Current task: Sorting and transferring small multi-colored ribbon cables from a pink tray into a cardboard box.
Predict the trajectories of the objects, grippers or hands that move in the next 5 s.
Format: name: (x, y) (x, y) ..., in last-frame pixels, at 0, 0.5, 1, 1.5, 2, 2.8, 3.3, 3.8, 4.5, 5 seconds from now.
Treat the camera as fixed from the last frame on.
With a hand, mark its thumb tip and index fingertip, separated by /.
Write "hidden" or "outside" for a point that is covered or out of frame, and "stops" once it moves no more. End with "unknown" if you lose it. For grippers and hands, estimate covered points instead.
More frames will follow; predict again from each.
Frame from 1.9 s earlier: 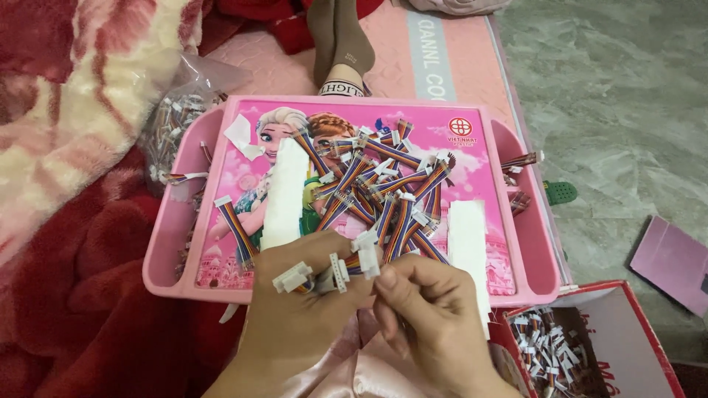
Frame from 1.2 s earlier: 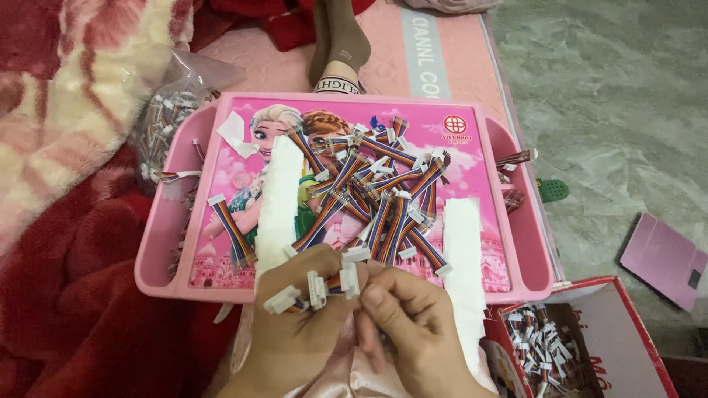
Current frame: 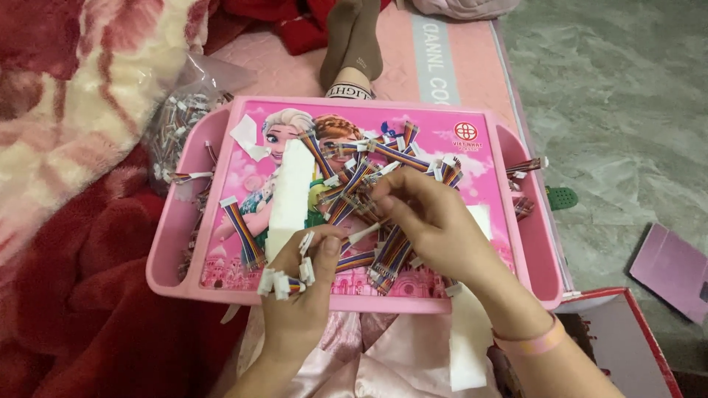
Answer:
bunch of ribbon cables with white connectors: (288, 277) (319, 236) (324, 280) (313, 285) (331, 286) (323, 282) (316, 241) (309, 242) (307, 256) (296, 271)
multicolored ribbon cable: (367, 231) (384, 210) (391, 272) (399, 274) hidden hidden hidden hidden hidden hidden
multicolored ribbon cable: (396, 156) (396, 156) (396, 156) (396, 156) (396, 152) (378, 144) (390, 210) (393, 237) hidden hidden
left hand: (335, 244)/(343, 237) (347, 257)/(350, 243) (374, 294)/(382, 269) (369, 296)/(373, 283) (363, 271)/(367, 263) (361, 262)/(371, 253) (359, 265)/(365, 224) (377, 263)/(375, 244) (355, 263)/(360, 248) (343, 253)/(355, 240)
right hand: (386, 209)/(377, 202) (418, 226)/(410, 203) (394, 280)/(376, 272) (388, 292)/(382, 290) (410, 169)/(411, 158) (403, 154)/(398, 149) (418, 181)/(401, 186) (416, 219)/(397, 219) (406, 151)/(399, 156) (396, 152)/(390, 139)

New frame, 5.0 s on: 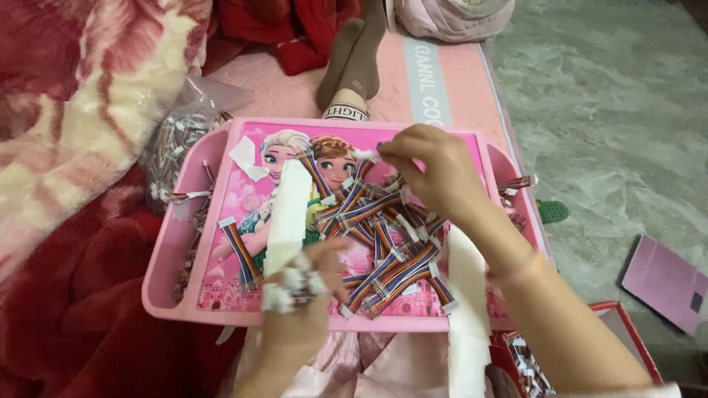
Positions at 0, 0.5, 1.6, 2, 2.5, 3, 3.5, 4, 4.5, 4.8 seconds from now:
bunch of ribbon cables with white connectors: (292, 285) (345, 280) (289, 270) (312, 262) (294, 238) (330, 292) (361, 343) (337, 324) (342, 356) (339, 292)
multicolored ribbon cable: (367, 156) (381, 252) hidden hidden hidden hidden hidden hidden hidden hidden
multicolored ribbon cable: (414, 160) (414, 160) (396, 137) (364, 204) (356, 251) (407, 242) (429, 250) (414, 263) (429, 305) hidden
left hand: (340, 267)/(352, 253) (341, 302)/(376, 272) (341, 245)/(350, 238) (371, 233)/(378, 214) (345, 218)/(358, 243) (381, 280)/(368, 270) (400, 320)/(390, 326) (403, 313)/(388, 316) (394, 344)/(385, 328) (381, 311)/(386, 267)
right hand: (391, 165)/(385, 153) (413, 266)/(392, 268) (414, 178)/(412, 174) (389, 242)/(386, 238) (370, 278)/(373, 270) (405, 267)/(391, 241) (422, 273)/(402, 267) (438, 263)/(401, 243) (426, 290)/(406, 296) (415, 285)/(392, 264)

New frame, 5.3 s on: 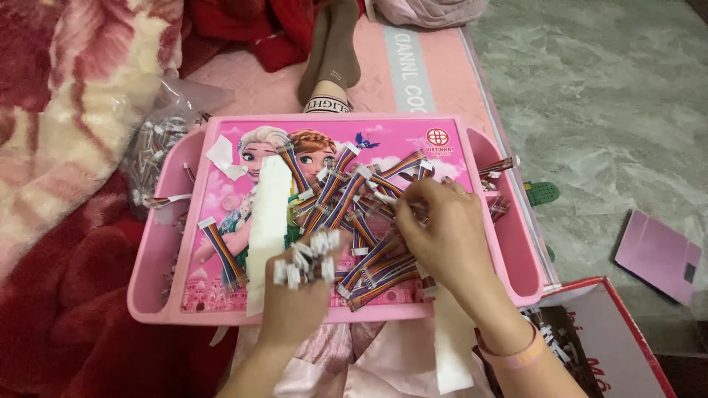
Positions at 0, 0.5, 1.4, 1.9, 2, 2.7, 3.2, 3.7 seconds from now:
bunch of ribbon cables with white connectors: (306, 260) (298, 252) (274, 285) (319, 281) (304, 250) (334, 244) (338, 263) (326, 289)
multicolored ribbon cable: (385, 199) (361, 255) (329, 296) hidden hidden hidden hidden hidden
multicolored ribbon cable: hidden hidden (357, 197) (354, 190) (359, 186) (386, 291) (374, 313) (366, 331)
left hand: (334, 267)/(351, 238) (344, 247)/(363, 235) (322, 260)/(335, 266) (330, 293)/(339, 253) (327, 270)/(340, 240) (346, 263)/(360, 227) (348, 290)/(354, 244) (344, 309)/(357, 259)
right hand: (399, 214)/(401, 210) (376, 282)/(386, 283) (355, 327)/(350, 319) (369, 201)/(375, 195) (372, 199)/(379, 192) (390, 249)/(381, 268) (366, 295)/(355, 293) (360, 296)/(354, 308)

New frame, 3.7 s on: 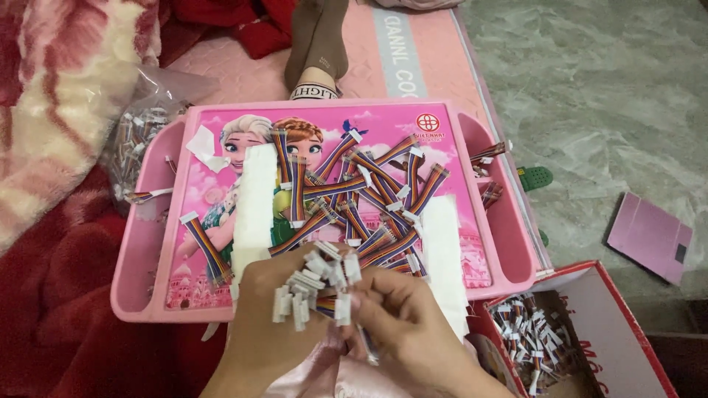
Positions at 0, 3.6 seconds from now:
right hand: (353, 293)/(347, 305) (439, 336)/(426, 337)

